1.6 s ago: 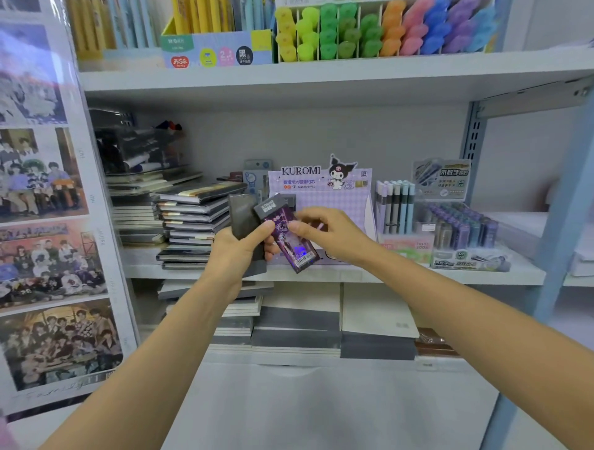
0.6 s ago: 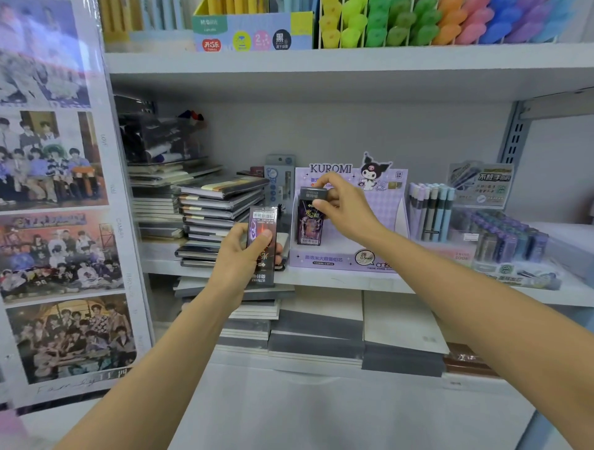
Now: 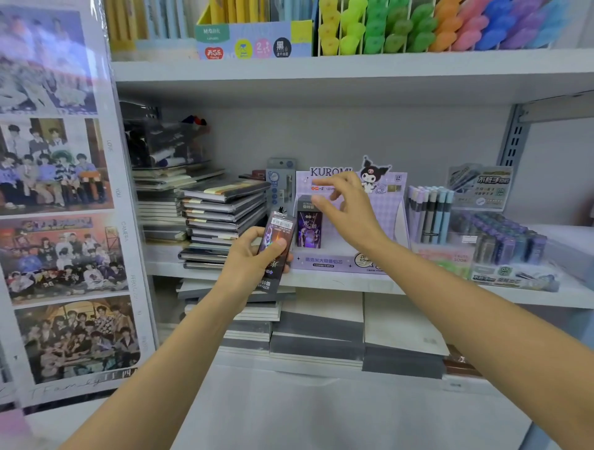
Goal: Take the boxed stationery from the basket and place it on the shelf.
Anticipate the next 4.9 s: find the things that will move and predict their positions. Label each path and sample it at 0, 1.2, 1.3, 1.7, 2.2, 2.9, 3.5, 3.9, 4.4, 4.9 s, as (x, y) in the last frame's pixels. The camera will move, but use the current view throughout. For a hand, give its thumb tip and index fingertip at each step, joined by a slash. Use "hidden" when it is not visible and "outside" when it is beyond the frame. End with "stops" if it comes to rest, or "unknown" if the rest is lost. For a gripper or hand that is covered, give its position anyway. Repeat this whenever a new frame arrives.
black lead box with orange artwork: (276, 251) (326, 204) (316, 212) (308, 225) stops
left hand: (283, 240)/(281, 237) (303, 281)/(302, 243) (299, 281)/(300, 246) (293, 287)/(298, 254) (291, 283)/(298, 254) outside outside outside outside outside
right hand: (313, 196)/(311, 184) (340, 187)/(340, 178) (328, 195)/(327, 186) (310, 208)/(307, 197) (316, 230)/(319, 202) outside outside outside outside outside

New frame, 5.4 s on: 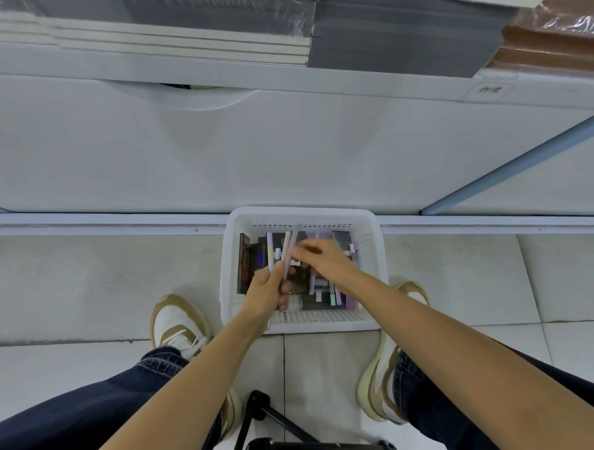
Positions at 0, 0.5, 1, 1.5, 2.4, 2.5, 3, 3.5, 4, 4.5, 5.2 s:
lavender pen with yellow band: (270, 256) (265, 261) (270, 255) (274, 260) (261, 227) (247, 217) hidden hidden hidden hidden hidden
gray pen: (291, 248) (277, 253) (281, 249) (284, 255) (275, 216) (259, 204) hidden hidden hidden hidden hidden
pale pink pen: (285, 251) (273, 258) hidden hidden hidden hidden hidden hidden hidden hidden hidden
purple pen: (310, 266) (308, 269) (293, 263) (291, 263) (283, 225) (276, 211) hidden hidden hidden hidden hidden
mint green pen: hidden hidden hidden (330, 274) (323, 223) (334, 210) (514, 82) hidden hidden hidden hidden
left hand: (282, 261)/(294, 274) (281, 269)/(279, 281) (284, 261)/(287, 272) (292, 269)/(292, 273) (286, 236)/(281, 261) (280, 225)/(277, 253) unknown
right hand: (290, 248)/(288, 250) (300, 261)/(311, 274) (291, 263)/(291, 259) (326, 270)/(325, 238) (341, 198)/(356, 181) (353, 185)/(374, 168) (504, 156)/(436, 158) unknown

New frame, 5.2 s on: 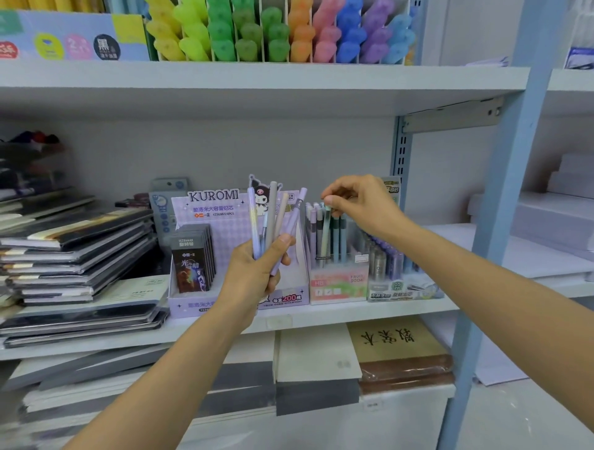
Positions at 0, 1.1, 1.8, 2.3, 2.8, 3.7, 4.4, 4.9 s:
lavender pen with yellow band: (253, 225) (273, 225) (276, 236) (280, 234) (248, 238) (292, 217) (275, 226) (263, 233)
gray pen: (271, 217) (282, 210) (292, 231) (297, 229) (260, 224) (309, 214) (310, 231) (310, 233)
pale pink pen: (281, 217) (295, 215) (305, 237) (309, 237) (321, 231) (334, 261) (347, 238) (338, 239)
purple pen: (293, 218) (353, 197) (336, 236) (340, 245) hidden hidden hidden hidden
mint green pen: (326, 230) (336, 241) (336, 241) (336, 241) hidden hidden hidden hidden
light blue pen: (264, 232) hidden (283, 235) (288, 232) (255, 236) (300, 223) (286, 224) (272, 237)
left hand: (284, 234)/(292, 242) (287, 228)/(300, 242) (288, 241)/(306, 253) (294, 240)/(311, 249) (281, 233)/(283, 247) (329, 234)/(326, 240) (289, 227)/(305, 244) (292, 231)/(290, 254)
right hand: (326, 199)/(323, 198) (380, 161)/(375, 162) (338, 203)/(336, 200) (332, 196)/(324, 201) (351, 216)/(350, 211) (336, 197)/(327, 191) (352, 202)/(345, 197) (336, 215)/(334, 211)

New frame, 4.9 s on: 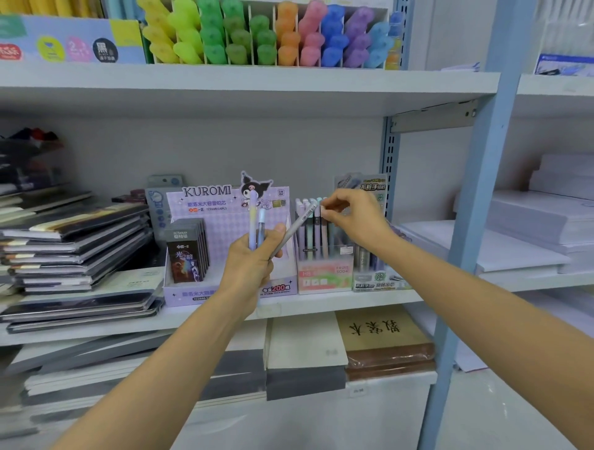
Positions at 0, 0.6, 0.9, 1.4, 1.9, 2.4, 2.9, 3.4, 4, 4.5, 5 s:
lavender pen with yellow band: (252, 225) (238, 212) (219, 202) (252, 202) (274, 200) (282, 216) (285, 217) (294, 213) (266, 212) (267, 217) (280, 221)
gray pen: (297, 225) (313, 210) (305, 213) (304, 232) (329, 203) (340, 224) (334, 231) stops
light blue pen: (261, 229) (246, 217) (230, 207) (263, 210) (285, 201) (289, 219) (293, 220) (301, 221) (320, 215) (307, 225) (304, 229)
left hand: (280, 224)/(278, 246) (269, 209)/(279, 221) (254, 198)/(273, 206) (295, 214)/(290, 212) (287, 206)/(306, 211) (293, 232)/(310, 229) (294, 227)/(313, 227) (305, 224)/(322, 229) (265, 233)/(277, 238) (264, 234)/(279, 241) (273, 240)/(287, 245)
right hand: (323, 210)/(322, 206) (349, 197)/(345, 194) (341, 218)/(340, 217) (319, 228)/(313, 227) (354, 161)/(352, 163) (346, 196)/(346, 198) (337, 208)/(337, 206) (306, 210)/(299, 213) (331, 194)/(331, 197) (307, 209)/(307, 197) (302, 196)/(299, 182)

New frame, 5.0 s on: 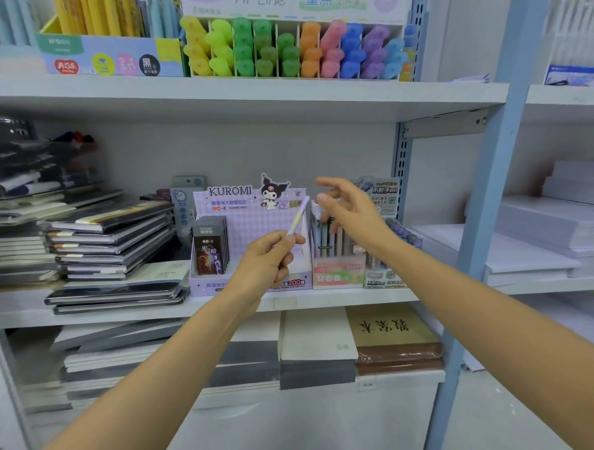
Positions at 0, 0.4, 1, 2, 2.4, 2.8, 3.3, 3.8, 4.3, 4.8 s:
lavender pen with yellow band: (296, 220) (288, 217) (317, 234) (329, 222) (330, 223) (328, 227) (325, 228) (325, 228) hidden hidden
left hand: (291, 236)/(305, 242) (281, 225)/(281, 219) (320, 219)/(303, 196) (312, 279)/(316, 232) (314, 281)/(316, 232) (314, 281)/(316, 233) (306, 289)/(315, 246) outside outside outside
right hand: (319, 197)/(316, 184) (329, 209)/(328, 205) (316, 205)/(310, 201) (335, 202)/(334, 201) (336, 203)/(335, 203) (332, 212)/(332, 203) (336, 227)/(331, 210) outside outside outside

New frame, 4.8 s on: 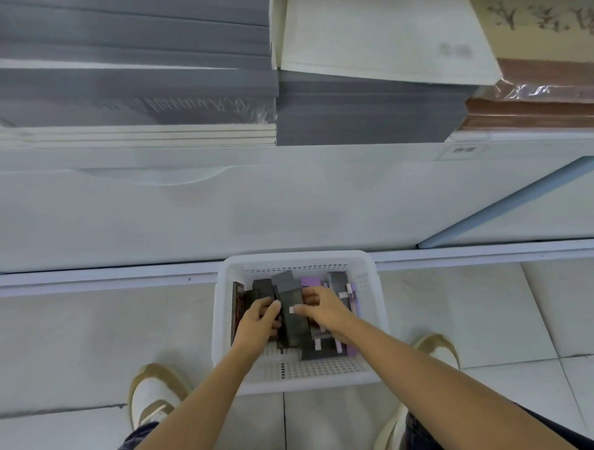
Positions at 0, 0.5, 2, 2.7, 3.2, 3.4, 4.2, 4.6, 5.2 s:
purple holographic lead box: (311, 305) (309, 308) (318, 267) hidden hidden hidden hidden hidden hidden
black lead box with gray cap: (292, 314) (260, 307) (264, 290) hidden hidden hidden hidden hidden hidden
black lead box with gray cap: (282, 281) (251, 276) hidden hidden hidden hidden hidden hidden hidden
left hand: (280, 303)/(276, 298) (260, 285)/(260, 279) (291, 257)/(297, 264) unknown
right hand: (291, 307)/(295, 292) (288, 298)/(293, 273) (313, 219)/(347, 239) unknown

